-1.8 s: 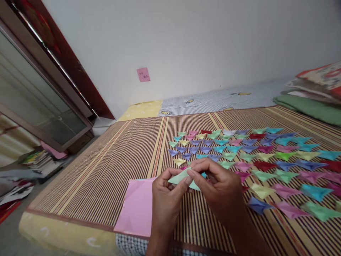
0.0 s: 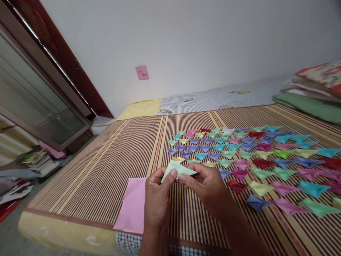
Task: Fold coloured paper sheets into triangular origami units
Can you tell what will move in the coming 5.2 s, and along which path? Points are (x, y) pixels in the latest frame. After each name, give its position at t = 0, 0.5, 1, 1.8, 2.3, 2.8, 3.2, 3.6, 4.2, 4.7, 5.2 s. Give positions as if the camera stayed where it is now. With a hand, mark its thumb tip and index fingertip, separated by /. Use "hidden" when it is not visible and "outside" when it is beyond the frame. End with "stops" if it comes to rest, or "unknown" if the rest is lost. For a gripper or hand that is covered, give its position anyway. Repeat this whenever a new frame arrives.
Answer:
light green folded paper: (177, 171) (176, 171) (183, 174) (188, 171) (186, 170) (183, 172) (180, 169) (173, 169) (185, 174) (185, 179) (183, 174)
left hand: (176, 170)/(176, 174) (178, 169)/(177, 179) (192, 178)/(185, 181) (180, 168)/(190, 180) (180, 170)/(182, 175) (189, 174)/(187, 177) (181, 172)/(180, 175) (173, 170)/(171, 176) (186, 177)/(185, 181) (168, 166)/(177, 179) (181, 171)/(181, 172)
right hand: (179, 174)/(181, 179) (185, 167)/(184, 184) (187, 164)/(188, 176) (191, 161)/(192, 172) (192, 160)/(193, 171) (188, 163)/(189, 173) (183, 175)/(184, 183) (187, 175)/(191, 184) (185, 169)/(186, 176) (190, 165)/(195, 181) (187, 163)/(191, 179)

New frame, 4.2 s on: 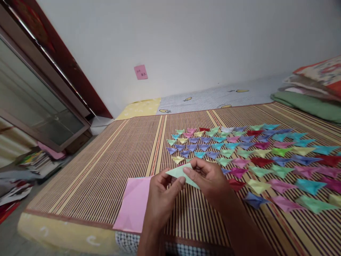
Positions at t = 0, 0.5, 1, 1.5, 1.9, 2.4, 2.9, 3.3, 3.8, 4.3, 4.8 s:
light green folded paper: (183, 174) (184, 178) (182, 173) (172, 168) (177, 168) (179, 172) (178, 170) (180, 170) (180, 172) (186, 179) (183, 180)
left hand: (185, 176)/(183, 180) (167, 165)/(176, 178) (179, 171)/(179, 171) (172, 168)/(177, 164) (173, 171)/(175, 156) (172, 170)/(178, 164) (182, 171)/(174, 162) (185, 171)/(187, 176) (191, 174)/(188, 178) (183, 172)/(185, 179) (186, 172)/(185, 179)
right hand: (183, 168)/(185, 175) (188, 164)/(193, 180) (186, 163)/(189, 178) (180, 172)/(181, 171) (186, 168)/(181, 168) (188, 167)/(182, 166) (183, 165)/(182, 169) (182, 168)/(180, 167) (185, 165)/(184, 170) (184, 166)/(179, 174) (183, 168)/(182, 175)

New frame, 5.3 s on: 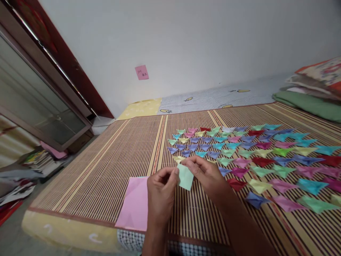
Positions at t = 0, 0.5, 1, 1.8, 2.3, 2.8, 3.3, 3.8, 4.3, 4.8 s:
light green folded paper: (185, 177) (185, 178) (180, 179) (179, 182) (181, 183) (181, 184) (180, 184) (183, 182) stops
left hand: (179, 169)/(183, 175) (180, 169)/(183, 171) (176, 168)/(176, 173) (180, 170)/(176, 176) (182, 170)/(178, 176) (182, 173)/(178, 178) (180, 172)/(175, 178) (182, 172)/(181, 173) (183, 171)/(183, 173) (181, 169)/(182, 175)
right hand: (185, 164)/(182, 168) (186, 166)/(188, 177) (188, 167)/(183, 170) (185, 180)/(178, 180) (182, 178)/(182, 188) (181, 176)/(181, 185) (180, 176)/(182, 185) (183, 172)/(183, 178) (183, 170)/(183, 175) (183, 168)/(184, 167)

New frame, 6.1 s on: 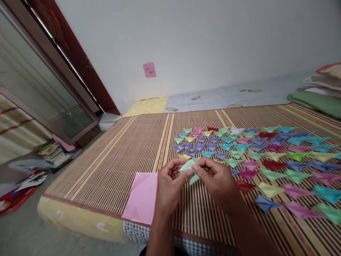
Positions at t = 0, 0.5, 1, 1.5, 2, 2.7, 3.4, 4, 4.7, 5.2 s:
light green folded paper: (190, 171) (191, 170) (195, 175) (191, 174) (187, 160) (184, 162) (184, 163) (186, 161) stops
left hand: (193, 169)/(189, 166) (194, 168)/(188, 171) (194, 167)/(195, 176) (191, 168)/(188, 175) (189, 163)/(189, 166) (184, 163)/(182, 156) (181, 164)/(182, 164) (181, 162)/(181, 160) (184, 162)/(185, 163) (184, 163)/(184, 160)
right hand: (192, 165)/(193, 174) (193, 165)/(195, 173) (194, 164)/(195, 172) (196, 165)/(196, 172) (193, 164)/(194, 167) (193, 163)/(190, 165) (193, 163)/(192, 167) (191, 164)/(192, 170) (192, 163)/(194, 168) (192, 163)/(189, 161)

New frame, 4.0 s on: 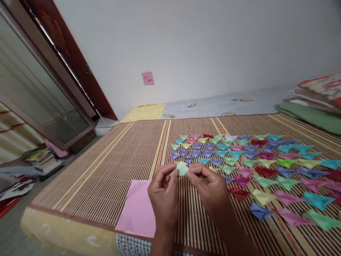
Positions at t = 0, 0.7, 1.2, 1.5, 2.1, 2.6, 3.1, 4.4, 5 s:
light green folded paper: (182, 169) (183, 170) (184, 170) (187, 172) (191, 172) (192, 173) (191, 175) (192, 180) (193, 178)
left hand: (177, 170)/(177, 167) (180, 170)/(182, 170) (180, 170)/(181, 167) (183, 172)/(186, 170) (188, 169)/(193, 183) (188, 171)/(189, 177) (190, 171)/(190, 181) (190, 174)/(192, 192) (189, 173)/(191, 181)
right hand: (188, 171)/(188, 177) (188, 171)/(190, 176) (189, 171)/(185, 169) (191, 170)/(187, 171) (194, 168)/(193, 170) (195, 167)/(194, 170) (192, 170)/(191, 170) (191, 171)/(190, 178) (193, 170)/(191, 175)

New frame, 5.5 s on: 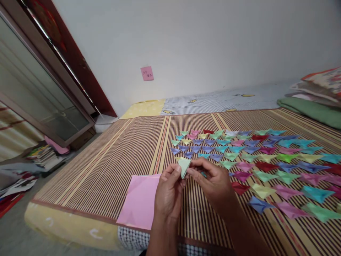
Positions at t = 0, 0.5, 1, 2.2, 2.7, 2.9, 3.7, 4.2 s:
light green folded paper: (184, 166) (193, 167) (186, 174) hidden hidden hidden hidden hidden
left hand: (183, 166)/(180, 167) (192, 169)/(193, 161) (183, 178)/(185, 160) unknown
right hand: (188, 169)/(187, 167) (197, 167)/(188, 165) (192, 176)/(183, 171) unknown

